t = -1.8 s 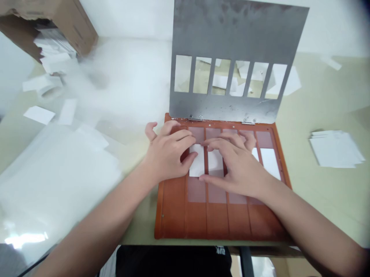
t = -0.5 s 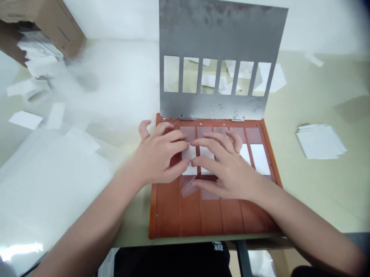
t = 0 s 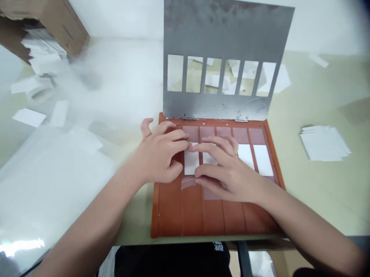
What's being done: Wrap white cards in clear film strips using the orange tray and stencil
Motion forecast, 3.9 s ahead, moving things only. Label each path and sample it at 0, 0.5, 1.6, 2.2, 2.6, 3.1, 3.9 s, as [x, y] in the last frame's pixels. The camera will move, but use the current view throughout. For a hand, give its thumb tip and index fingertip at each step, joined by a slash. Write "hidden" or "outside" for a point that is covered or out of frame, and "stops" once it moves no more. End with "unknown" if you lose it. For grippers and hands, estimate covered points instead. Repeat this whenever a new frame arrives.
left hand: [172, 159]/[187, 154] [192, 183]/[190, 152] [189, 170]/[190, 152] [187, 169]/[192, 143] [187, 178]/[193, 166] [213, 200]/[199, 171] [235, 229]/[202, 171]
right hand: [200, 174]/[200, 178] [200, 166]/[200, 168] [198, 158]/[201, 163] [198, 157]/[197, 155] [201, 157]/[195, 155] [201, 157]/[193, 157] [199, 152]/[192, 136]

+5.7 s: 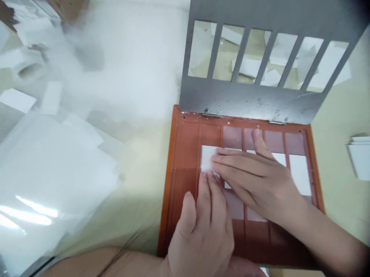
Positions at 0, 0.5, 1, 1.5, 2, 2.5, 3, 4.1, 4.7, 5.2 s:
white card with clear film strip: [210, 165] [211, 164] [210, 165] [210, 164] [209, 163] [212, 165] [259, 149] hidden hidden hidden
orange tray with hinged metal stencil: [243, 185] [243, 185] [243, 185] [243, 185] [243, 185] [243, 185] [243, 185] [235, 191] [240, 190] [240, 190]
left hand: [238, 231]/[220, 185] [220, 223]/[221, 186] [223, 223]/[221, 186] [268, 264]/[220, 186] [263, 251]/[220, 183] [201, 162]/[206, 154] [211, 153]/[210, 134] [204, 152]/[193, 126] [215, 140]/[227, 140] [205, 152]/[219, 155]
right hand: [228, 169]/[212, 173] [227, 169]/[212, 169] [227, 171]/[211, 172] [230, 168]/[211, 165] [239, 167]/[218, 171] [215, 168]/[214, 144] [283, 147]/[263, 128] [323, 214]/[328, 183] [307, 178]/[290, 162] [233, 190]/[246, 160]

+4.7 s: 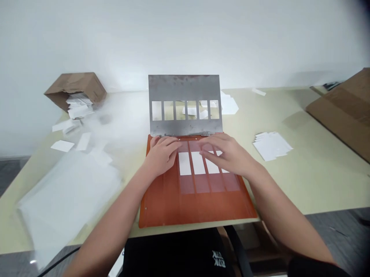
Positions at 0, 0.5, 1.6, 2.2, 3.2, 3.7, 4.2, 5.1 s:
left hand: [172, 148]/[181, 148] [170, 155]/[179, 157] [187, 182]/[182, 160] [187, 182]/[182, 160] [180, 165]/[183, 164] [187, 178]/[183, 162] [186, 170]/[184, 164] [183, 168]/[185, 164]
right hand: [203, 153]/[198, 149] [189, 175]/[192, 156] [191, 174]/[191, 157] [191, 173]/[194, 160] [190, 190]/[188, 165] [191, 169]/[195, 171] [190, 163]/[192, 164] [190, 159]/[190, 161]

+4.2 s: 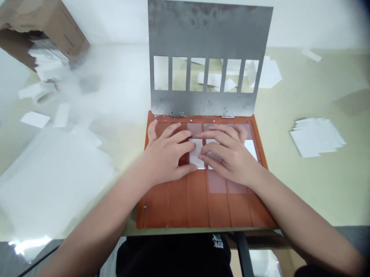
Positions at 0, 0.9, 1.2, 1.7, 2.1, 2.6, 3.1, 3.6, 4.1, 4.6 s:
left hand: [194, 164]/[192, 154] [191, 160]/[194, 154] [192, 160]/[194, 154] [190, 159]/[195, 146] [213, 190]/[206, 172] [220, 196]/[206, 171] [219, 193]/[207, 172] [218, 192]/[208, 171] [219, 192]/[207, 173] [219, 191]/[207, 177]
right hand: [202, 155]/[204, 156] [202, 149]/[201, 151] [202, 149]/[201, 151] [203, 148]/[200, 149] [202, 149]/[200, 149] [202, 145]/[200, 128] [208, 136]/[201, 127] [205, 149]/[202, 154] [208, 151]/[201, 155] [211, 153]/[200, 156]

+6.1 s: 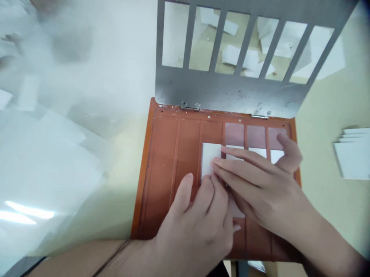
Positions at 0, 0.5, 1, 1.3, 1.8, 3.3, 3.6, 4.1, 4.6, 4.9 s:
white card with clear film strip: [212, 163] [210, 163] [208, 160] [205, 159] [204, 155] [223, 163] [227, 170] [224, 167] [227, 174] [231, 195]
left hand: [236, 216]/[224, 190] [234, 211]/[220, 188] [229, 201]/[213, 188] [223, 196]/[208, 183] [213, 188]/[209, 182] [219, 173]/[204, 173] [229, 185]/[217, 178] [230, 182]/[206, 181] [225, 181]/[211, 182] [232, 192]/[221, 186]
right hand: [232, 173]/[213, 177] [233, 167]/[208, 169] [235, 156]/[213, 154] [229, 154]/[207, 147] [224, 154]/[211, 150] [249, 176]/[233, 171] [232, 179]/[233, 177] [229, 176]/[235, 179] [238, 181]/[232, 177] [254, 188]/[242, 188]

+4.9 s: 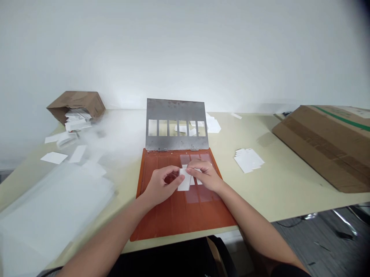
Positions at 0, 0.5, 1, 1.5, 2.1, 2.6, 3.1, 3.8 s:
white card with clear film strip: [184, 179] [183, 181] [204, 158] [245, 155] hidden hidden hidden hidden
left hand: [182, 176]/[181, 178] [177, 171]/[178, 177] [177, 171]/[179, 169] [179, 174]/[181, 173] [179, 175]/[181, 175] [180, 175]/[181, 176] [180, 166]/[183, 166] [187, 177]/[187, 164]
right hand: [186, 169]/[192, 179] [185, 172]/[186, 177] [209, 152]/[207, 151] [240, 153]/[239, 153] [226, 147]/[222, 147] [226, 146]/[227, 149] [207, 153]/[201, 149] [194, 189]/[193, 165]

